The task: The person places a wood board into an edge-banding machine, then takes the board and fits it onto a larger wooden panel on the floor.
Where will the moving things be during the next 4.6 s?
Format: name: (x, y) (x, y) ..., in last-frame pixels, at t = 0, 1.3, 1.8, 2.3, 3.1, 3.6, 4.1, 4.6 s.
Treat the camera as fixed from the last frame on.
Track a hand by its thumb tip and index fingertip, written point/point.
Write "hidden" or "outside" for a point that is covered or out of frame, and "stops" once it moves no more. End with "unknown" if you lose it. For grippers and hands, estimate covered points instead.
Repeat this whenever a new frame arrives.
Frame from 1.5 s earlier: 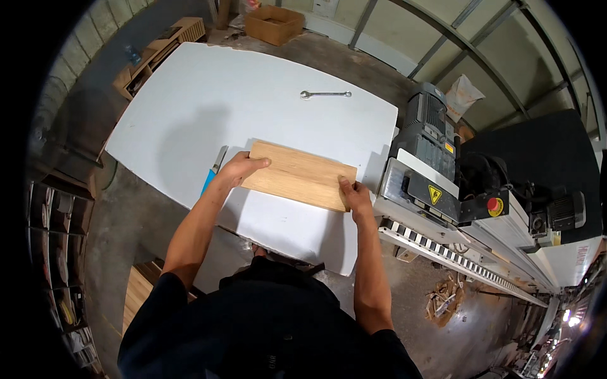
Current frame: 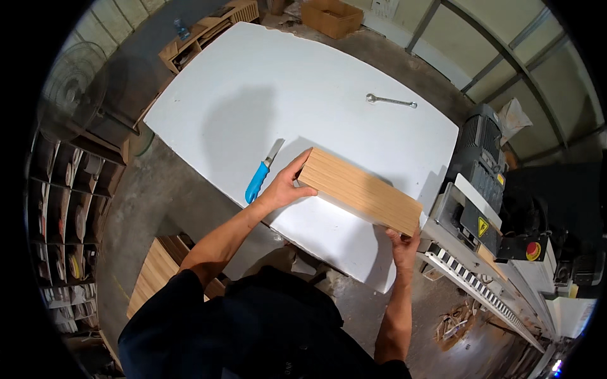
stack of wood-grain boards: (358, 191) (300, 311) outside outside outside outside stops
left hand: (316, 194)/(312, 151) (278, 339)/(254, 323) outside outside outside outside stops
right hand: (387, 231)/(412, 211) (349, 290)/(338, 254) outside/(240, 368) outside outside outside/(180, 373) stops

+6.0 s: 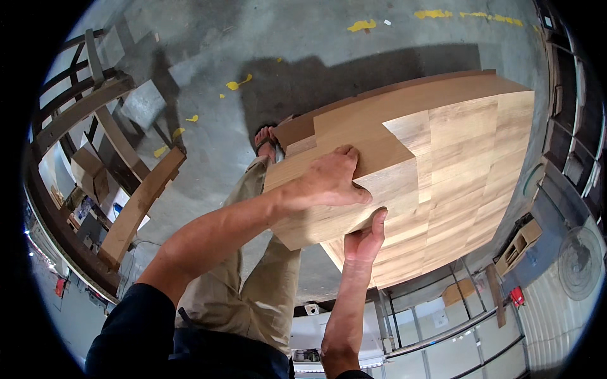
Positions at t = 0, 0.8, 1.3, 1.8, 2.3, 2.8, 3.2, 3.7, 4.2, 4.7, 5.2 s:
left hand: (364, 195)/(349, 158) (305, 220)/(292, 170) (325, 211)/(318, 159) (358, 195)/(343, 165) (360, 195)/(344, 158) (316, 166)/(308, 145) (306, 144)/(310, 156) (285, 146)/(293, 159) (212, 202)/(211, 200) (279, 282)/(272, 278) (317, 287)/(309, 289)
right hand: (390, 213)/(373, 193) (331, 234)/(318, 213) (354, 227)/(339, 206) (377, 218)/(360, 196) (379, 219)/(362, 197) (376, 243)/(354, 228) (335, 258)/(321, 253) (310, 269)/(299, 262) (298, 292)/(292, 282) (292, 325)/(288, 323) (328, 333)/(325, 330)

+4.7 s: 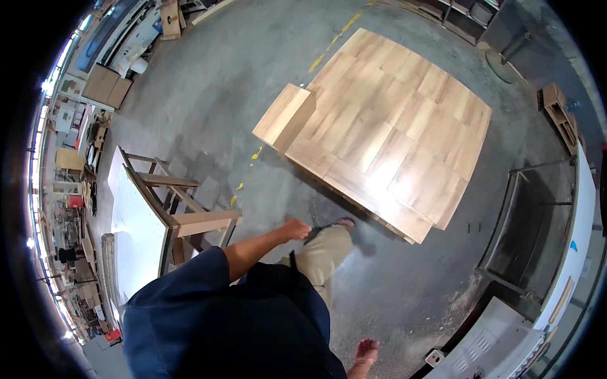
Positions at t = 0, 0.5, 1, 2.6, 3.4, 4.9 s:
left hand: (308, 229)/(304, 233) (365, 246)/(360, 255) (355, 227)/(355, 235) (278, 135)/(280, 148) (266, 146)/(279, 144) (271, 228)/(272, 234)
right hand: (380, 340)/(373, 339) (441, 341)/(434, 339) (444, 302)/(441, 309) (325, 88)/(335, 93) (328, 78)/(333, 93) (369, 255)/(365, 261)

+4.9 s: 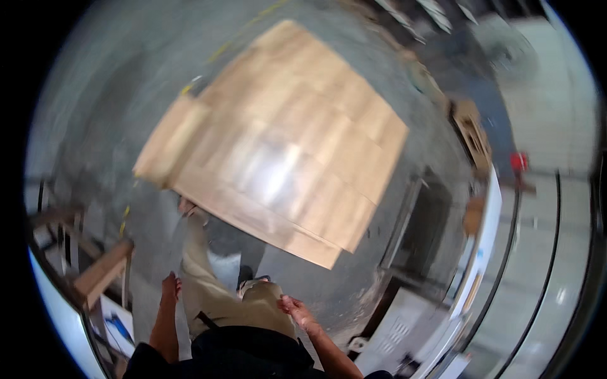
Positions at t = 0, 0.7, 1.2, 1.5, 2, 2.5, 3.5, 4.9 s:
left hand: (172, 270)/(175, 278) (336, 269)/(334, 274) (448, 266)/(444, 261) (473, 273)/(472, 267) (472, 274)/(478, 265) (475, 275)/(475, 270) (474, 266)/(472, 264) (479, 269)/(482, 266)
right hand: (288, 296)/(282, 296) (372, 339)/(365, 336) (426, 324)/(423, 323) (453, 306)/(451, 308) (457, 297)/(457, 303) (460, 302)/(457, 304) (460, 301)/(455, 304) (469, 298)/(469, 299)

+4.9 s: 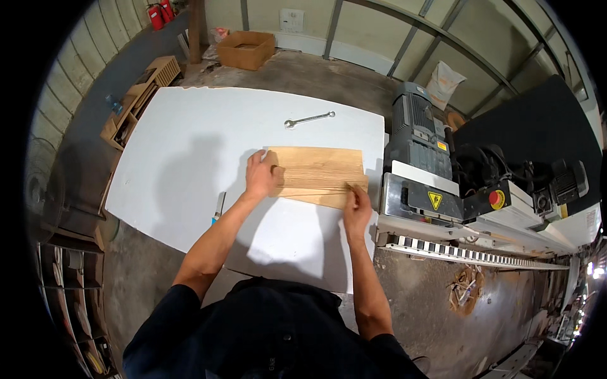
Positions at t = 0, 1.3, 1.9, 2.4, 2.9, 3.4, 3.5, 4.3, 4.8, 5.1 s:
stack of wood-grain boards: (316, 176) (309, 182) (308, 181) (312, 185) (280, 161) (280, 161) (280, 161) (280, 161) (313, 190) (309, 202)
single wood-grain board: hidden (447, 212) (447, 212) (410, 198) (345, 204) (307, 189) (304, 187) (311, 185) (314, 187) (310, 210)
left hand: (278, 167)/(272, 154) (274, 169)/(270, 155) (277, 168)/(271, 153) (282, 174)/(271, 157) (301, 208)/(305, 202) (252, 201)/(259, 192) (249, 201)/(257, 190) (269, 162)/(260, 155) (286, 172)/(282, 172) (270, 205)/(266, 187)
right hand: (348, 192)/(353, 185) (358, 196)/(360, 200) (361, 193)/(362, 197) (386, 208)/(382, 208) (322, 229)/(321, 228) (359, 195)/(365, 187) (357, 194)/(363, 186) (354, 203)/(363, 204) (348, 193)/(353, 196) (348, 220)/(362, 199)

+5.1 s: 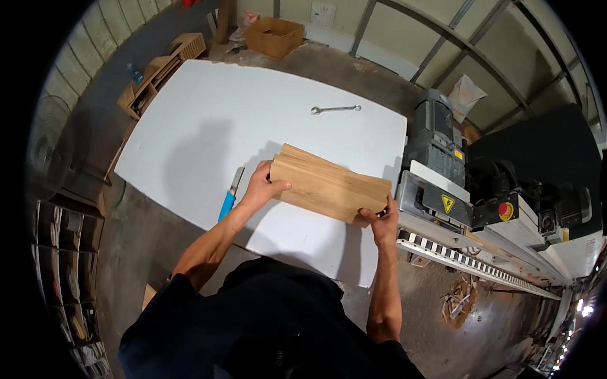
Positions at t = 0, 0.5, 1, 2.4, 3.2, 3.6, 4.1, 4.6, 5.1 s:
stack of wood-grain boards: (330, 186) (320, 196) (314, 196) outside outside outside stops
single wood-grain board: (327, 196) (321, 207) (324, 212) outside outside outside outside stops
left hand: (288, 186)/(285, 168) (284, 205)/(270, 170) (281, 209)/(272, 175) outside outside outside stops
right hand: (362, 211)/(378, 192) (354, 226)/(380, 201) (364, 230)/(382, 207) outside outside outside stops

